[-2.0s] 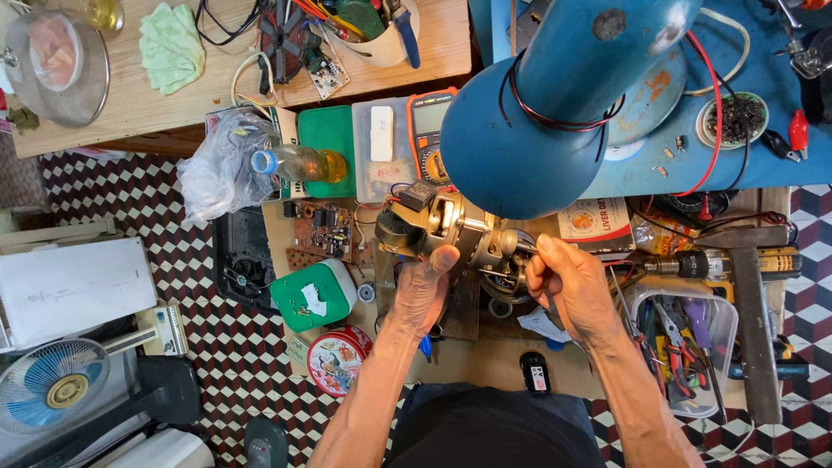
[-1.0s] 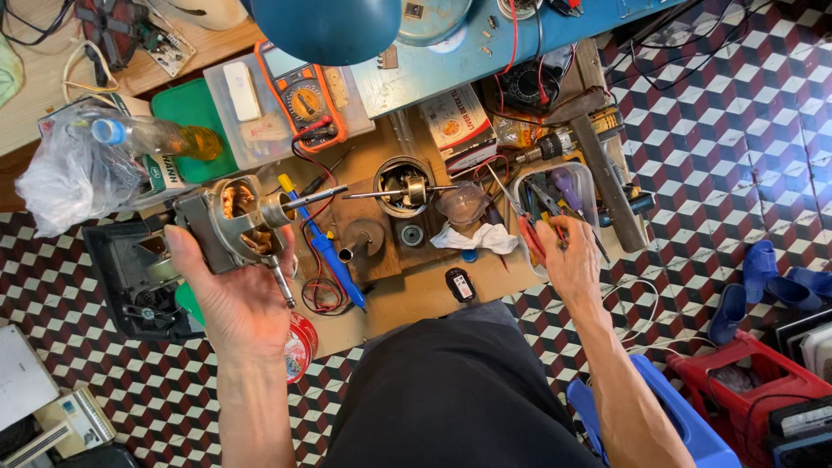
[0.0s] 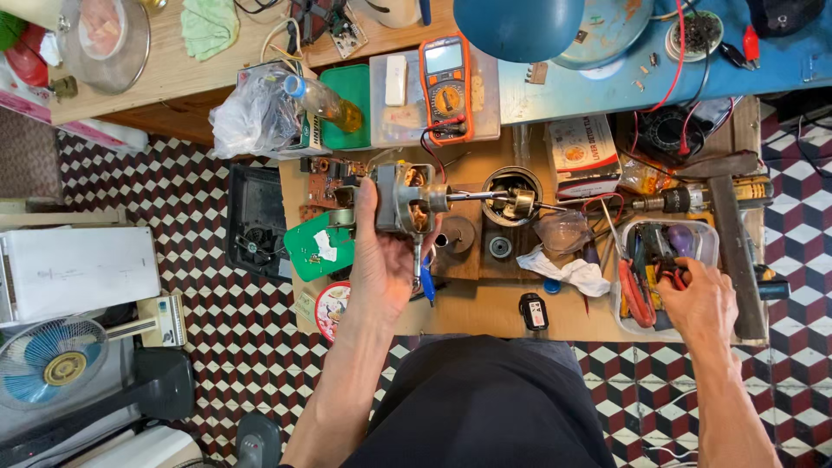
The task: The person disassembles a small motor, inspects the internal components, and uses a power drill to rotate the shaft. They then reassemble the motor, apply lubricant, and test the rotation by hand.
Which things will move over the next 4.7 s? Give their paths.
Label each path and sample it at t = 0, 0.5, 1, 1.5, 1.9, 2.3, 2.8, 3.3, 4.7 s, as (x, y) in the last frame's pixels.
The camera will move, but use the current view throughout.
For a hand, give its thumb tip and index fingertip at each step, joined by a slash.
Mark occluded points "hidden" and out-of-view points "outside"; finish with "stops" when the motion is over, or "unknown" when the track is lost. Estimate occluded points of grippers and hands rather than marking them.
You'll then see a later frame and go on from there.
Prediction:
metal fan motor with shaft: (400, 198) (412, 194) (412, 201) (414, 205) (410, 207) (413, 211) (404, 204) (420, 209) (386, 198)
red and black long-nose pliers: (668, 269) (601, 222) (528, 195) (509, 203) (556, 195) (517, 222) (512, 278) (416, 270) (671, 270)
left hand: (366, 190)/(407, 189) (370, 180)/(426, 182) (370, 184)/(428, 187) (376, 189)/(429, 192) (372, 192)/(423, 195) (392, 196)/(425, 196) (453, 219)/(431, 192) (468, 241)/(420, 195) (383, 198)/(392, 190)
right hand: (663, 279)/(680, 264) (579, 248)/(606, 210) (514, 225)/(541, 174) (502, 226)/(519, 174) (537, 224)/(569, 178) (506, 242)/(535, 194) (525, 303)/(531, 236) (450, 290)/(451, 234) (663, 265)/(688, 257)

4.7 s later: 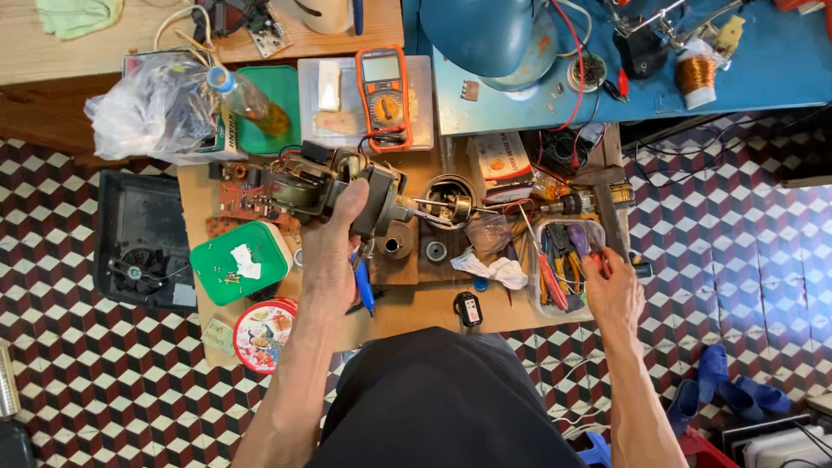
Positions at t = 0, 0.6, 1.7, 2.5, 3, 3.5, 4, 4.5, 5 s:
metal fan motor with shaft: (358, 195) (382, 220) (378, 223) (382, 225) (376, 221) (407, 188) (402, 166) (394, 160) (385, 161)
red and black long-nose pliers: (595, 260) (578, 280) stops
left hand: (358, 193)/(361, 189) (357, 207)/(387, 201) (330, 202)/(386, 193) (345, 222)/(380, 212) (326, 207)/(383, 200) (356, 176)/(422, 176) (361, 151)/(437, 154) (352, 157)/(417, 150) (350, 166)/(410, 159)
right hand: (588, 258)/(605, 250) (463, 254)/(470, 251) (454, 262)/(475, 261) (478, 229)/(479, 265) (450, 239)/(474, 263) (441, 189)/(452, 197) (437, 193)/(456, 138) (411, 189)/(428, 127) (392, 198)/(409, 128)

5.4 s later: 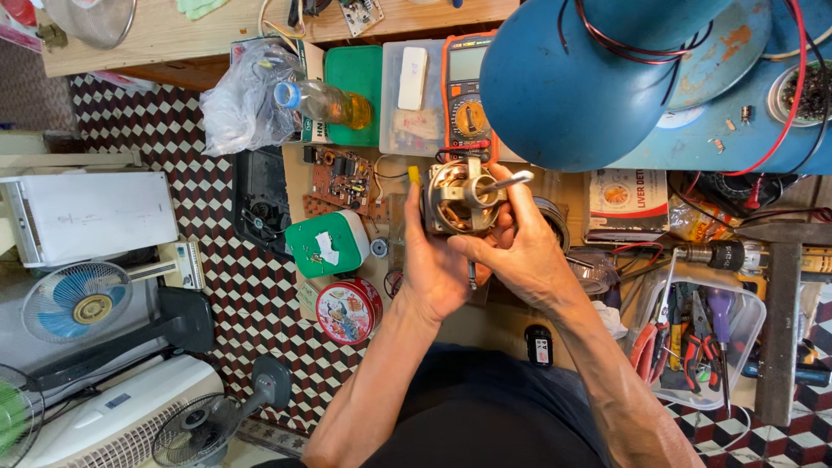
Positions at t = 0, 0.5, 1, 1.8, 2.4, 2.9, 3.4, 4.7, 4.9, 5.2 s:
metal fan motor with shaft: (460, 198) (474, 207) (479, 205) (480, 211) (479, 210) (474, 205) (458, 201) (450, 222) stops
left hand: (407, 186)/(486, 181) (440, 188)/(484, 179) (449, 191)/(489, 182) (455, 201)/(485, 191) (452, 201)/(496, 192) (448, 194)/(497, 188) (413, 184)/(457, 174) (419, 238)/(457, 223) (417, 241)/(453, 213) (414, 239)/(449, 200)
right hand: (455, 246)/(489, 168) (480, 248)/(499, 177) (493, 244)/(487, 205) (496, 249)/(496, 187) (492, 248)/(492, 197) (485, 245)/(499, 176) (455, 254)/(490, 163) (457, 283)/(496, 180) (455, 283)/(497, 177) (449, 282)/(498, 174)

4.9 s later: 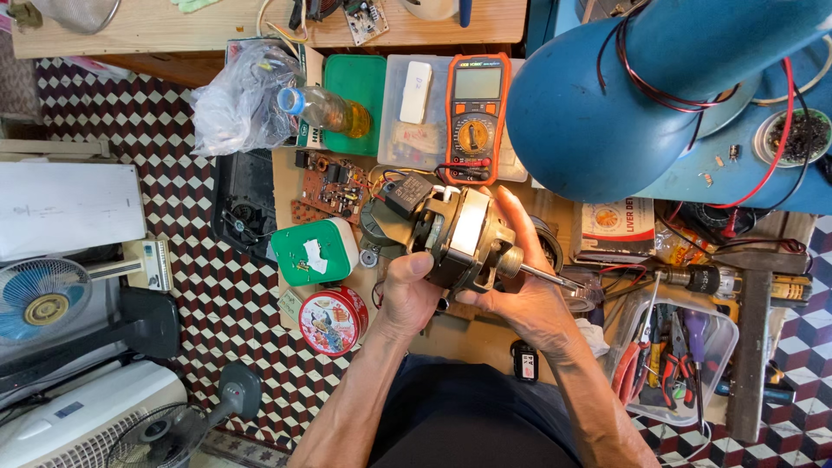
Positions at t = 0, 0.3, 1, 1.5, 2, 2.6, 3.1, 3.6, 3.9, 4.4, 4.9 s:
metal fan motor with shaft: (458, 238) (458, 234) (478, 218) (483, 209) (471, 205) (464, 209) (454, 216) (453, 212) (429, 217) (334, 250) (271, 307)
left hand: (423, 257)/(458, 227) (421, 256)/(455, 214) (442, 243)/(481, 212) (443, 221)/(484, 196) (421, 202)/(470, 172) (405, 200)/(462, 177) (409, 200)/(457, 185) (404, 204)/(479, 194) (380, 217)/(464, 206) (300, 272)/(375, 240) (231, 335)/(306, 287)
right hand: (463, 303)/(505, 193) (458, 303)/(507, 190) (464, 287)/(530, 181) (467, 274)/(537, 176) (463, 266)/(526, 177) (445, 267)/(505, 175) (441, 267)/(496, 178) (455, 277)/(507, 185) (562, 308)/(574, 280) (727, 400)/(720, 381) (643, 401)/(642, 381)

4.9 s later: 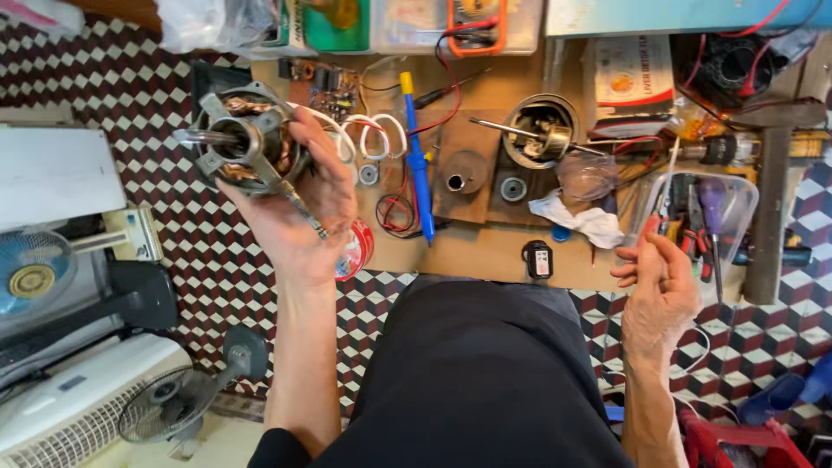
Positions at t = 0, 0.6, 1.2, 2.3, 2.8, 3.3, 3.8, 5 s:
metal fan motor with shaft: (250, 140) (356, 230) (433, 209) (484, 171) (467, 181) (469, 166) (451, 101) (523, 34)
red-handled scissors: (657, 214) (657, 214) (657, 214) (657, 214) (657, 214) (657, 214) (651, 192) hidden
bent grey wire: hidden hidden hidden hidden hidden (654, 252) (673, 243) (766, 76)
left hand: (207, 169)/(287, 121) (306, 217)/(395, 217) (385, 214)/(465, 275) (476, 209)/(480, 177) (473, 182)/(487, 176) (452, 162)/(485, 162) (451, 99)/(468, 101) (533, 87)/outside
right hand: (649, 246)/(646, 233) (449, 234)/(445, 157) (487, 231)/(456, 168) (558, 203)/(543, 161) (700, 242)/(676, 250) (657, 239)/(654, 242) (694, 258)/(688, 256) (641, 43)/(655, 30)

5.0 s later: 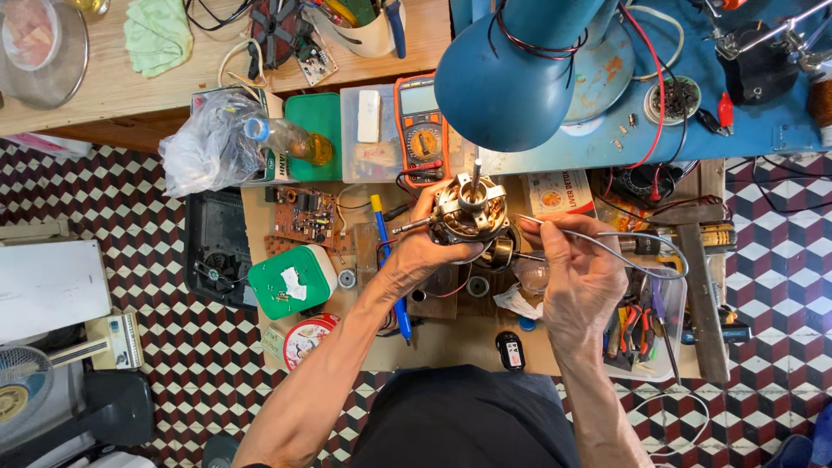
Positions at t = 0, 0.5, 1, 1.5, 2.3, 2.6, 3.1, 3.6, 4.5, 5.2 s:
bent grey wire: (637, 257) (560, 248) (528, 235) (526, 231) (531, 219) (520, 224) (529, 216) (522, 223) (549, 250) (547, 245)
left hand: (480, 252)/(460, 183) (475, 252)/(446, 188) stops
right hand: (549, 229)/(557, 220) (497, 224)/(505, 216) (489, 217)/(494, 205) (493, 216)/(495, 205) (491, 211)/(493, 205) (488, 211)/(490, 202) (487, 206)/(491, 202) (486, 210)/(488, 202) (497, 224)/(502, 216) (494, 221)/(499, 210)

